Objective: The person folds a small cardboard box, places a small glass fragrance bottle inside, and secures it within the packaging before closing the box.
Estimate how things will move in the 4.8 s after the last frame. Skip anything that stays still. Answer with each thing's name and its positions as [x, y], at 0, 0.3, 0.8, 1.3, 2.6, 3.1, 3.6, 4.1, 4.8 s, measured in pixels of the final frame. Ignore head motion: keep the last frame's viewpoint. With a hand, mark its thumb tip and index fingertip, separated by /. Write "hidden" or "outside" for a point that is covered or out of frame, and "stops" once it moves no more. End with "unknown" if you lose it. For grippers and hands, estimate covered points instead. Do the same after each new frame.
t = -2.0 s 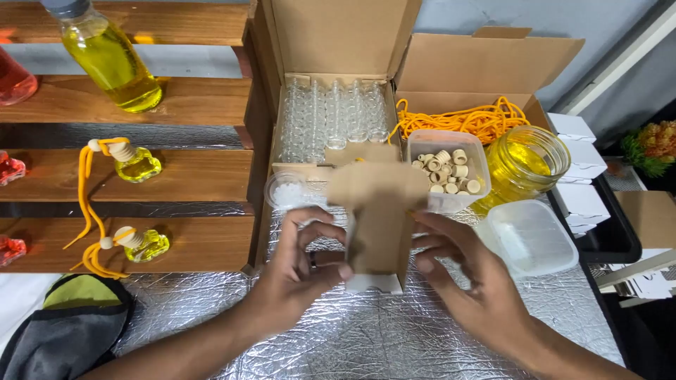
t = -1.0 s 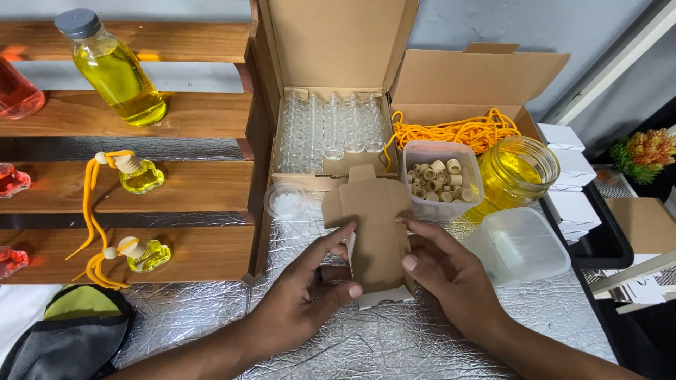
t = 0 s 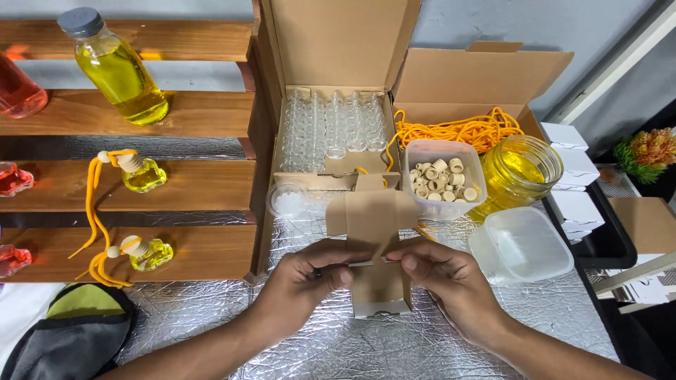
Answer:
small folding cardboard box: [376, 247] [374, 247] [378, 288] [372, 288] [451, 312] [378, 339] [381, 348] [352, 318] [341, 316]
left hand: [355, 276]/[370, 252] [347, 280]/[336, 237] [352, 282]/[349, 262] [347, 269]/[345, 264] [344, 284]/[364, 255] [361, 285]/[384, 300] [385, 339]/[376, 312] [361, 281]/[376, 274] [358, 287]/[366, 283]
right hand: [406, 262]/[389, 257] [407, 271]/[403, 235] [407, 293]/[396, 263] [404, 281]/[399, 264] [413, 279]/[396, 236] [399, 308]/[391, 278] [387, 323]/[385, 304] [397, 286]/[382, 274] [381, 306]/[372, 287]

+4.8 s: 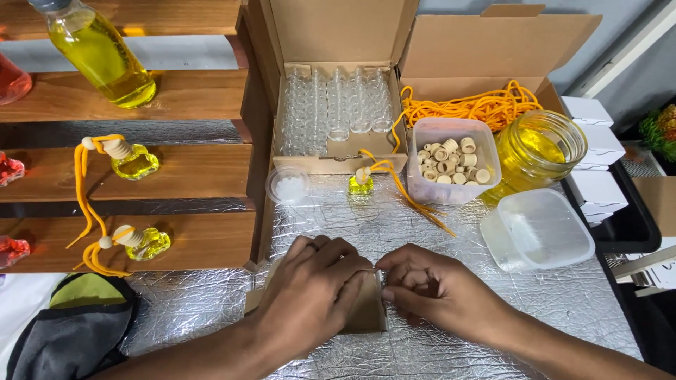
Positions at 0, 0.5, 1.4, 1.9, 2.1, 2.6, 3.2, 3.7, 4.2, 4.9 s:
left hand: [360, 277]/[369, 272] [380, 289]/[381, 270] [374, 284]/[385, 273] [377, 288]/[385, 275] [376, 290]/[385, 275] [376, 287]/[384, 277] [379, 287]/[383, 280] [377, 290]/[385, 282] [384, 292]/[385, 283] [378, 291]/[382, 291]
right hand: [385, 295]/[376, 275] [384, 296]/[377, 276] [386, 297]/[378, 286] [386, 298]/[377, 286] [386, 299]/[377, 285] [396, 291]/[381, 286] stops

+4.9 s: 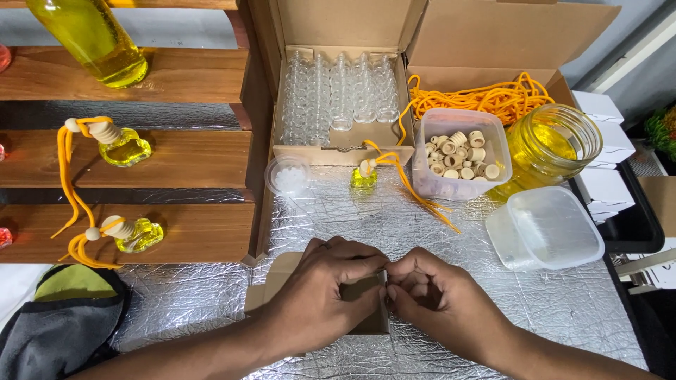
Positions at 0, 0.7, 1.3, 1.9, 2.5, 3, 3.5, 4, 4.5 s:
small folding cardboard box: [350, 298] [344, 311] [386, 273] [390, 263] [408, 309] [423, 322] [422, 302] [428, 297] [428, 295]
left hand: [384, 289]/[388, 289] [375, 265]/[387, 242] [335, 238]/[348, 238] [339, 282]/[352, 271] [349, 284]/[369, 257] [370, 280]/[366, 277] [375, 288]/[380, 261] [380, 288]/[381, 271] [384, 291]/[380, 279]
right hand: [389, 298]/[387, 287] [406, 281]/[377, 263] [393, 354]/[407, 343] [421, 296]/[403, 289] [409, 290]/[402, 286] [399, 289]/[392, 276] [400, 283]/[399, 275] [390, 288]/[390, 290] [388, 289]/[396, 289]

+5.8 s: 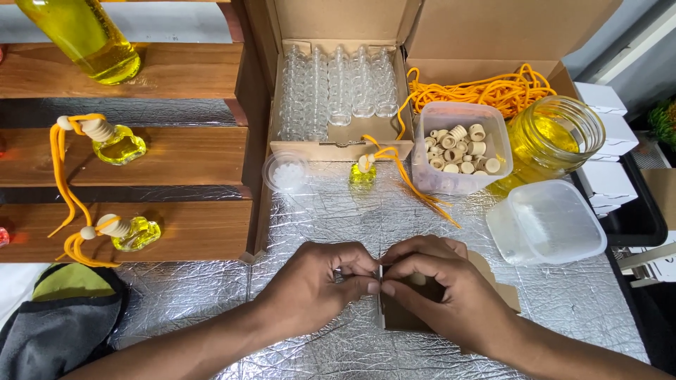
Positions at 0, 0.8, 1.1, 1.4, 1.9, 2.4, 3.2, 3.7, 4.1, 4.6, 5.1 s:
small folding cardboard box: [428, 297] [429, 296] [428, 296] [427, 297] [427, 297] [421, 319] [374, 230] [376, 218] [384, 220] [383, 218] [383, 250]
left hand: [381, 288]/[379, 281] [382, 282]/[380, 281] [382, 282]/[380, 282] [382, 284]/[379, 286] [370, 273]/[378, 270] [383, 278]/[366, 291] [348, 257]/[343, 260] [357, 246]/[355, 221] [361, 253]/[365, 238] [353, 248]/[354, 238] [351, 246]/[350, 204]
right hand: [384, 289]/[383, 284] [386, 286]/[384, 284] [386, 286]/[384, 284] [387, 284]/[385, 284] [389, 284]/[380, 280] [431, 249]/[415, 251] [474, 268]/[457, 196] [408, 249]/[400, 224] [415, 259]/[409, 231] [420, 248]/[419, 232] [419, 246]/[409, 225]

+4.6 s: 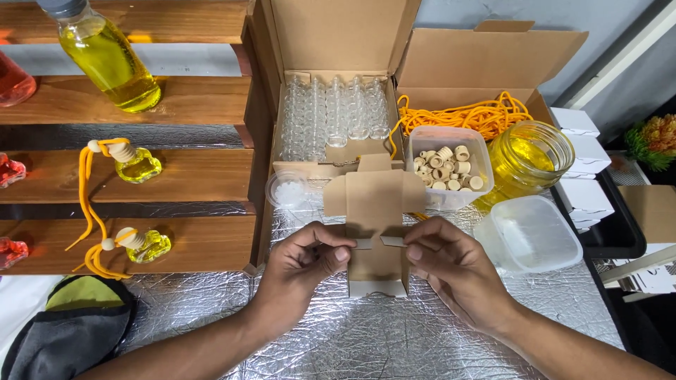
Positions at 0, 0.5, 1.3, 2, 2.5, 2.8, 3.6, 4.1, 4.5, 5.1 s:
small folding cardboard box: [376, 230] [377, 261] [382, 272] [374, 286] [370, 286] [371, 282] [360, 254] stops
small yellow fragrance bottle with orange cord: [357, 190] [357, 190] [357, 190] [357, 190] [348, 192] [362, 172] [361, 281] [363, 270] [359, 257] [359, 263]
left hand: [348, 258]/[349, 249] [346, 256]/[345, 217] [355, 263]/[363, 248] [352, 264]/[351, 238] [343, 252]/[346, 238] [342, 248]/[345, 238] [334, 238]/[332, 207] [368, 295]/[364, 252] [359, 277]/[360, 247] [359, 278]/[359, 251]
right hand: [410, 258]/[409, 243] [410, 257]/[401, 238] [407, 260]/[393, 244] [410, 225]/[407, 202] [353, 197]/[355, 186] [367, 188]/[378, 180] [371, 278]/[366, 280] [382, 269]/[370, 262] [408, 245]/[387, 240] [388, 231]/[381, 232]

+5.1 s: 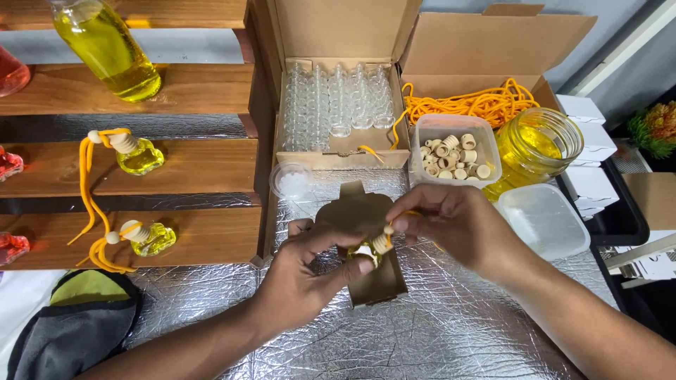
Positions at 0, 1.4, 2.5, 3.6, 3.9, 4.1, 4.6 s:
small yellow fragrance bottle with orange cord: [368, 253] [364, 270] [368, 281] stops
left hand: [368, 268]/[368, 241] [358, 267]/[372, 251] [342, 244]/[334, 239] [358, 274]/[363, 272] [374, 287]/[370, 287] [367, 278]/[366, 273] [350, 269]/[361, 265]
right hand: [396, 221]/[389, 222] [391, 259]/[378, 254] [378, 297]/[370, 261] [420, 291]/[414, 256] [423, 265]/[411, 247] [408, 258]/[394, 259] [403, 247]/[395, 243]

